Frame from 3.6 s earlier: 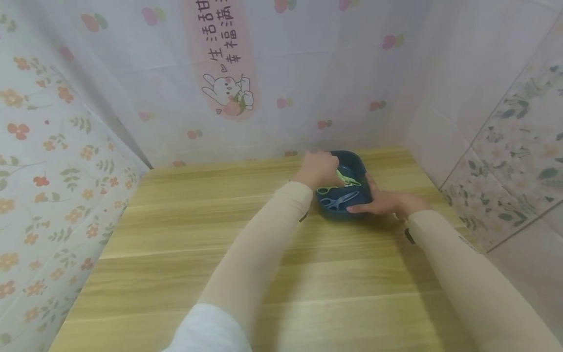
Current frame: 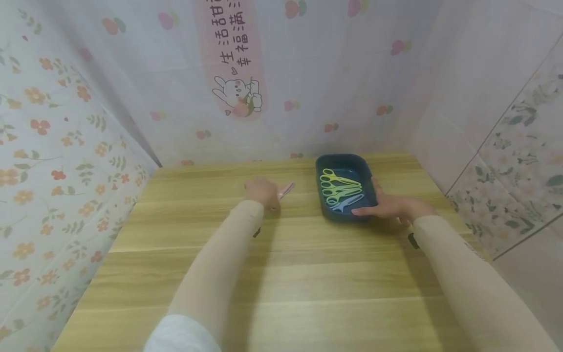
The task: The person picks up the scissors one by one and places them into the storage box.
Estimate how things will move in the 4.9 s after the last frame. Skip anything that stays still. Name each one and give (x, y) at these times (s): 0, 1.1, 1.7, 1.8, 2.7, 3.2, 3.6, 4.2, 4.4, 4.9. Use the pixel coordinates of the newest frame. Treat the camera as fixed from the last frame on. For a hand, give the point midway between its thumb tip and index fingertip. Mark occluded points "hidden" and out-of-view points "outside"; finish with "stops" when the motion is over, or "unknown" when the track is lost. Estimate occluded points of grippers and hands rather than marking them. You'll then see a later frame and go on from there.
pink scissors: (282, 193) (281, 165) (304, 149) (310, 150) (334, 161) (341, 165) (344, 170) (350, 177) (349, 179) (344, 178)
left hand: (275, 207) (278, 174) (299, 157) (305, 158) (331, 164) (338, 167) (341, 170) (349, 178) (347, 177) (340, 176)

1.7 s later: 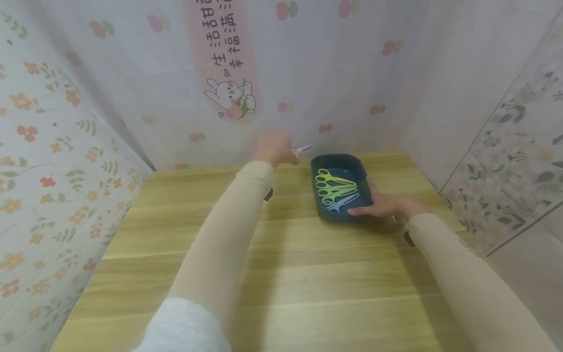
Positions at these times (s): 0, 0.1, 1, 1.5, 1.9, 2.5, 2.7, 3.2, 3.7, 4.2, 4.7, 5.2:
pink scissors: (298, 151) (304, 152) (328, 161) (335, 165) (338, 170) (345, 178) (344, 179) (339, 178) (337, 179) stops
left hand: (294, 158) (299, 159) (326, 164) (332, 168) (336, 170) (344, 178) (342, 177) (335, 176) (332, 177) (326, 163) (301, 151) (292, 183)

